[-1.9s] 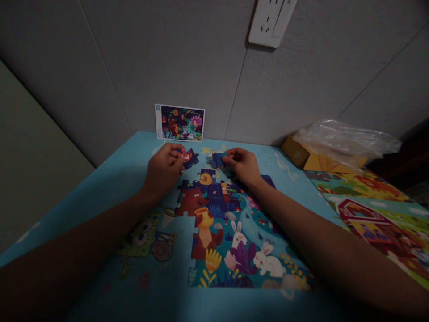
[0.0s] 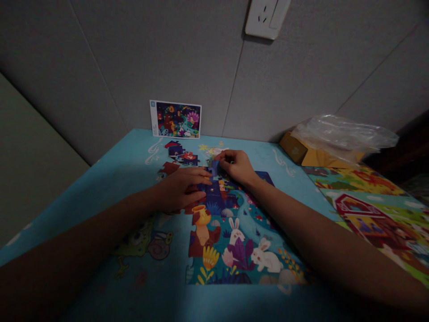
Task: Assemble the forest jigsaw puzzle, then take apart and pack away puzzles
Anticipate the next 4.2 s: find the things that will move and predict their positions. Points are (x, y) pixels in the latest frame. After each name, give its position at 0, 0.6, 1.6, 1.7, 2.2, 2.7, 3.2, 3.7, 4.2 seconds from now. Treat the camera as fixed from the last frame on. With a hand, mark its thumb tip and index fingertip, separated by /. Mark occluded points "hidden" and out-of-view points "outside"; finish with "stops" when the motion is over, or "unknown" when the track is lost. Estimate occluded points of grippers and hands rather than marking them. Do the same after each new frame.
partly assembled forest jigsaw: (237, 221) (237, 221) (237, 221) (237, 221) (237, 221) (237, 221) (240, 205) (240, 193) (240, 199)
navy edge puzzle piece with green marks: (214, 167) (214, 170) (222, 160) (222, 158) (234, 159) hidden hidden hidden hidden
left hand: (204, 194)/(213, 186) (204, 194)/(214, 186) (203, 193)/(212, 185) (203, 192)/(212, 185) (203, 192)/(212, 185) (196, 178)/(204, 180) (179, 166)/(191, 164) (171, 163)/(184, 162) (172, 164)/(183, 158)
right hand: (222, 163)/(214, 162) (219, 164)/(218, 169) (219, 164)/(219, 156) (217, 165)/(219, 153) (229, 159)/(227, 159) (211, 180)/(207, 174) (205, 288)/(191, 232) (224, 261)/(197, 210) (214, 159)/(219, 166)

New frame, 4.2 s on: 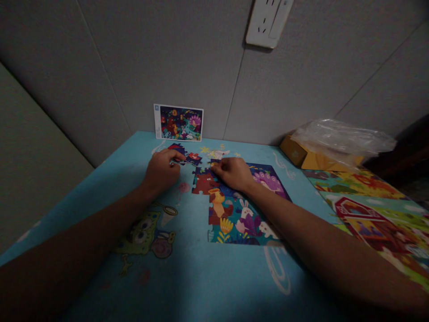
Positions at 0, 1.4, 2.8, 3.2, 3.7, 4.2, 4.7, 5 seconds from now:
brown bear puzzle piece: hidden hidden (203, 169) (204, 172) (208, 179) (202, 179) (200, 187) (197, 197)
left hand: (175, 165)/(185, 160) (174, 163)/(175, 156) (200, 169)/(195, 166) (199, 171)/(199, 177) (204, 185)/(192, 197) (198, 171)/(188, 186) (200, 178)/(201, 178) (199, 184)/(194, 188)
right hand: (215, 161)/(221, 168) (217, 164)/(223, 172) (209, 168)/(216, 179) (210, 165)/(219, 176) (209, 165)/(218, 174) (208, 176)/(216, 183) (204, 180)/(215, 187) (208, 172)/(217, 182)

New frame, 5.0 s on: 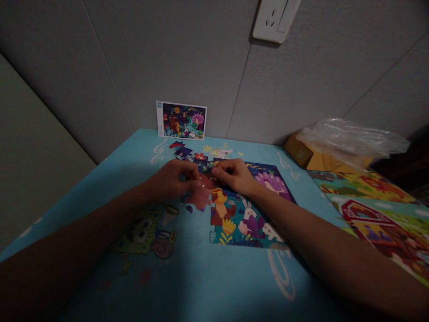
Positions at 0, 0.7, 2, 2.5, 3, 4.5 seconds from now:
brown bear puzzle piece: (199, 197) (201, 198) (204, 203) (199, 206) (203, 203) (203, 203)
left hand: (201, 183)/(196, 187) (204, 195)/(204, 188) (195, 193)/(198, 202) (193, 189)/(194, 199) (193, 188)/(191, 198) (188, 167)/(189, 157)
right hand: (211, 171)/(219, 182) (210, 172)/(217, 183) (209, 173)/(215, 179) (208, 200)/(206, 201) (213, 184)/(204, 172) (212, 190)/(204, 193)

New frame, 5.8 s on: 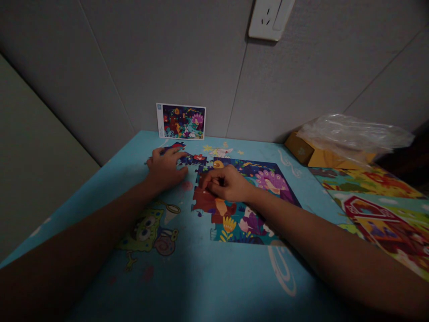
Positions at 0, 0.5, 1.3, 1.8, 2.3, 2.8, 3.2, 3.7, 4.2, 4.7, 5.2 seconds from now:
navy edge puzzle piece with green marks: hidden hidden (183, 159) (204, 170) (205, 180) (206, 185) (207, 186) (206, 180) (220, 149) (223, 150) (223, 153)
left hand: (185, 167)/(185, 155) (182, 160)/(182, 152) (182, 162)/(187, 150) (201, 176)/(212, 161) (200, 176)/(205, 172) (200, 178)/(203, 178) (200, 179)/(201, 179) (201, 177)/(201, 177) (195, 168)/(197, 171) (188, 169)/(191, 165) (187, 168)/(183, 155)
right hand: (212, 187)/(204, 191) (212, 187)/(204, 190) (212, 176)/(205, 174) (207, 169)/(212, 175) (207, 170)/(217, 181) (210, 162)/(210, 179) (211, 163)/(214, 182) (206, 170)/(215, 181) (222, 154)/(223, 155) (225, 156)/(224, 153) (225, 161)/(220, 152)

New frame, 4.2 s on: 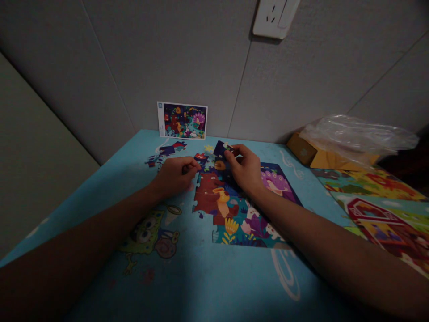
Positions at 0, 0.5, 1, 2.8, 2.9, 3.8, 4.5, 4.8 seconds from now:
teal leafy corner puzzle piece: (153, 161) (153, 161) hidden (153, 155) (153, 155) (150, 157) (203, 195) (201, 213)
left hand: (197, 168)/(198, 171) (189, 169)/(192, 165) (188, 168)/(184, 155) (168, 152)/(164, 151) unknown
right hand: (224, 154)/(225, 156) (227, 156)/(226, 153) (227, 161)/(222, 152) (225, 162)/(219, 159) (225, 162)/(219, 159) (224, 162)/(219, 160) (209, 178)/(216, 189) (209, 172)/(215, 185)

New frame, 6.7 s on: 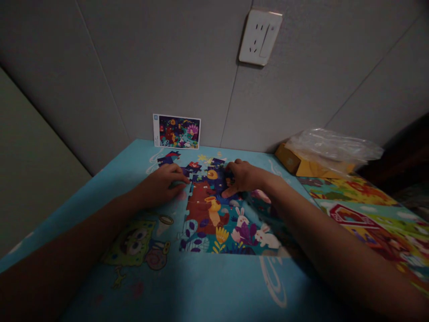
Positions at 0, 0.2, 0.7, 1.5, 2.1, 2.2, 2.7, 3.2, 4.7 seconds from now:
partly assembled forest jigsaw: (235, 208) (235, 208) (233, 229) stops
brown bear puzzle piece: (197, 210) (197, 210) (184, 237) (183, 240) stops
teal leafy corner puzzle piece: (194, 236) (193, 237) (176, 280) (174, 286) stops
dark blue patterned puzzle piece: hidden hidden hidden (169, 171) (174, 171) (176, 171) (177, 177) hidden hidden
left hand: (184, 185)/(189, 184) (183, 182)/(188, 182) (178, 178)/(186, 178) (177, 174)/(168, 165) (175, 167)/(174, 163) (177, 166)/(179, 163) (179, 179)/(191, 170) (158, 169)/(167, 166) (179, 175)/(174, 162)
right hand: (223, 197)/(225, 171) (225, 197)/(228, 170) (216, 217)/(217, 182) (214, 174)/(222, 183) (214, 174)/(222, 183) (213, 174)/(223, 183) (213, 174)/(222, 182) (213, 174)/(223, 182) (215, 171)/(216, 161)

